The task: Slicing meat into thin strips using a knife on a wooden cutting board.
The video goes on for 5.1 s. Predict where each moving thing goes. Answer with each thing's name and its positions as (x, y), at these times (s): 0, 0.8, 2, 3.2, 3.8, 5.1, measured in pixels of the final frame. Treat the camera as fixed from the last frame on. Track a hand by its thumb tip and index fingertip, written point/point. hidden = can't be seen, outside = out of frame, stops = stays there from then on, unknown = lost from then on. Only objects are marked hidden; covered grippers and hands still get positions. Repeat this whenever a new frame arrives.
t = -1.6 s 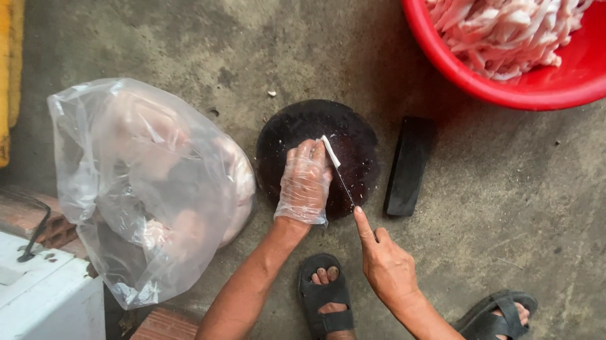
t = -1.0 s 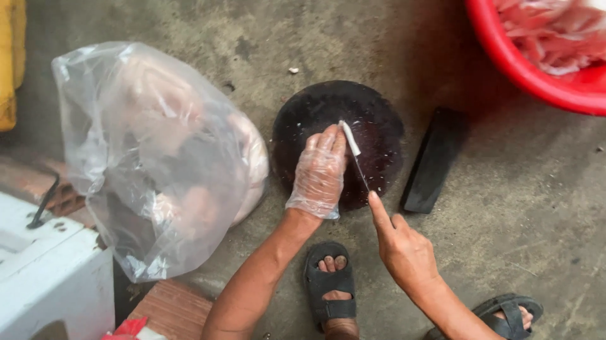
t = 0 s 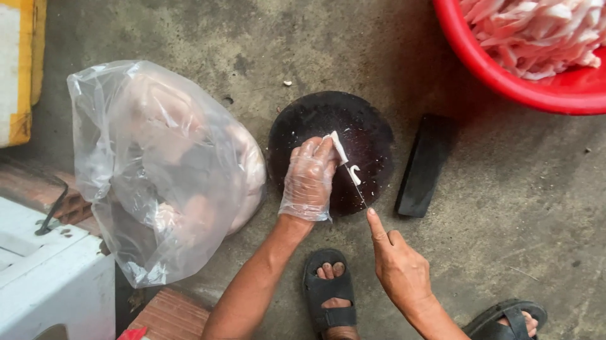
kitchen knife with black handle: (357, 188) (335, 140) (352, 186) (349, 186) (346, 187) (345, 188)
left hand: (330, 161)/(331, 139) (332, 157)/(330, 136) (323, 154)/(323, 136) (319, 160)/(321, 144) (318, 154)/(321, 137) (318, 155)/(320, 142)
right hand: (383, 245)/(372, 214) (354, 199)/(346, 171) (372, 240)/(365, 210) (362, 244)/(361, 214) (360, 244)/(355, 213) (355, 247)/(356, 215)

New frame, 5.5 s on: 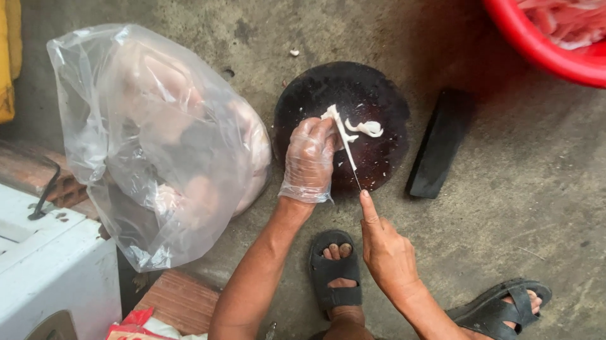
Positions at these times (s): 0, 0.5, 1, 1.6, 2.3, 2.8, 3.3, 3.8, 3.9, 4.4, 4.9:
kitchen knife with black handle: (354, 169) (339, 121) (374, 176) (351, 171) (334, 122) (376, 174) (348, 169) (347, 166) (348, 167) (333, 123) (376, 193)
left hand: (328, 137)/(332, 121) (334, 134)/(332, 119) (331, 139)/(327, 125) (328, 135)/(329, 125) (330, 135)/(330, 127) (320, 132)/(324, 126) (322, 140)/(323, 130) (324, 136)/(327, 127) (326, 134)/(327, 127) (327, 133)/(326, 123) (305, 137)/(306, 124)
right hand: (364, 230)/(364, 197) (352, 181)/(348, 149) (380, 240)/(389, 206) (364, 232)/(363, 199) (346, 179)/(340, 147) (383, 238)/(391, 202) (361, 230)/(360, 197) (358, 227)/(357, 193) (358, 226)/(357, 192) (344, 180)/(339, 146) (387, 250)/(388, 217)

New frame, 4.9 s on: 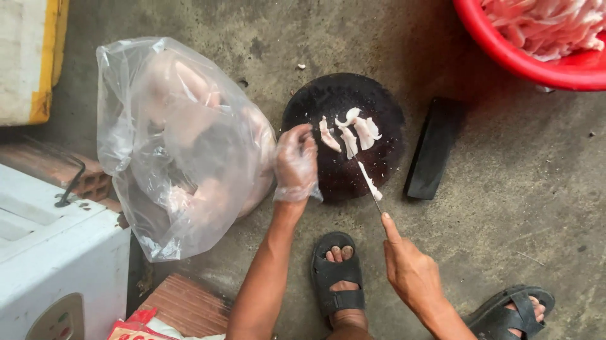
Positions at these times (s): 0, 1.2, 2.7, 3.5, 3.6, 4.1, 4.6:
kitchen knife with black handle: (374, 194) (386, 192) (352, 195) (347, 196) (347, 195) (325, 167) (380, 201)
thin white meat strip: (369, 180) (368, 168) (333, 173) (328, 174) (329, 172) (319, 159) (323, 170)
left hand: (308, 139)/(309, 127) (319, 160)/(324, 154) (327, 175)/(324, 164) (318, 174)/(318, 167) (318, 173)/(317, 165) (319, 169)/(317, 162) (314, 179)/(315, 164)
right hand: (386, 249)/(386, 216) (405, 236)/(409, 211) (371, 244)/(374, 213) (377, 240)/(367, 217) (379, 238)/(367, 216) (360, 209)/(342, 186) (405, 238)/(411, 214)

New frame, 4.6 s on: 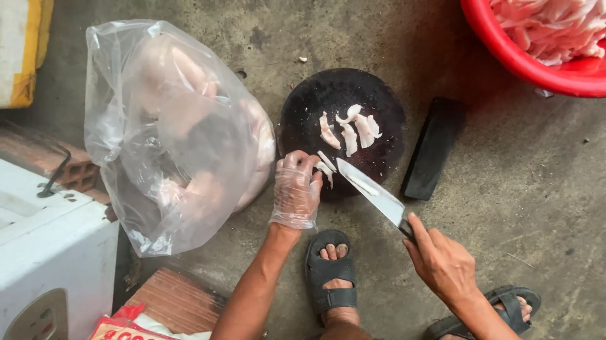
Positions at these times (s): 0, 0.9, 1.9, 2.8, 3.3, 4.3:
kitchen knife with black handle: (382, 200) (376, 192) (457, 175) (410, 173) (399, 180) (375, 188)
left hand: (316, 175)/(318, 160) (325, 164)/(320, 151) outside (353, 118)/(347, 111) (327, 144)/(327, 138) (309, 149)/(316, 129)
right hand: (406, 239)/(413, 215) (418, 214)/(411, 202) (448, 225)/(470, 212) (414, 229)/(427, 209) (407, 234)/(414, 211) (395, 244)/(397, 218)

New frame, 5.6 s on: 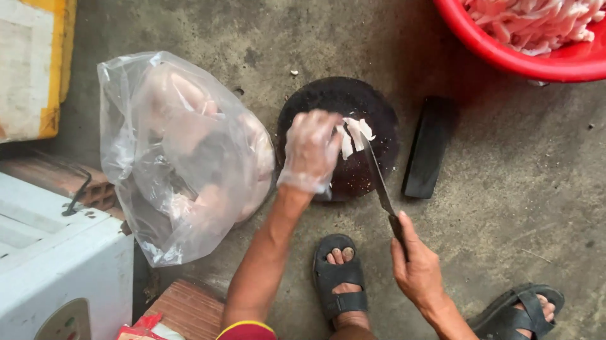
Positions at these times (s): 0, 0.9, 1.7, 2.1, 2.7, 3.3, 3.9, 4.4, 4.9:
kitchen knife with black handle: (381, 186) (359, 181) (345, 129) (379, 210) (364, 187) (385, 188) (408, 182) (406, 171) (409, 179)
flat pale meat slice: (346, 143) (342, 135) (345, 130) (343, 136) (339, 142) (333, 110) hidden hidden hidden
left hand: (340, 130)/(339, 122) (339, 143)/(338, 134) (342, 148)/(339, 133) (339, 145)/(337, 126) (336, 160)/(339, 134) (333, 120)/(337, 112) (441, 50)/(437, 26) (363, 143)/(353, 125) (363, 150)/(361, 144)
right hand: (395, 244)/(403, 215) (370, 235)/(371, 208) (360, 183)/(354, 155) (397, 269)/(402, 238) (388, 232)/(387, 203) (406, 241)/(411, 210) (413, 239)/(426, 209) (410, 230)/(425, 199) (413, 237)/(428, 207)

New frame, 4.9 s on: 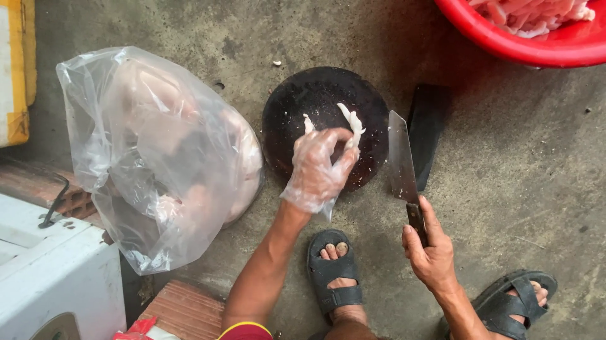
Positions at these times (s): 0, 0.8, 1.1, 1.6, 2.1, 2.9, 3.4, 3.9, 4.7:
kitchen knife with black handle: (403, 172) (368, 177) (368, 173) (349, 147) (389, 195) (397, 162) (409, 178) (370, 187) (429, 150)
pale folded meat slices: (353, 137) (336, 137) (337, 134) (331, 126) (347, 152) (347, 152) (347, 152) (354, 147) (427, 90)
left hand: (354, 146)/(351, 139) (337, 155)/(334, 143) (338, 157)/(337, 149) (338, 157)/(340, 149) (331, 138)/(333, 123) (339, 123)/(335, 89) (336, 170)/(343, 106) (346, 170)/(355, 126) (415, 88)/(427, 49)
right hand: (408, 231)/(423, 200) (394, 222)/(390, 199) (397, 217)/(390, 194) (382, 189)/(366, 166) (426, 247)/(413, 224) (418, 216)/(422, 183) (436, 234)/(438, 201) (383, 232)/(386, 204) (429, 212)/(447, 179)

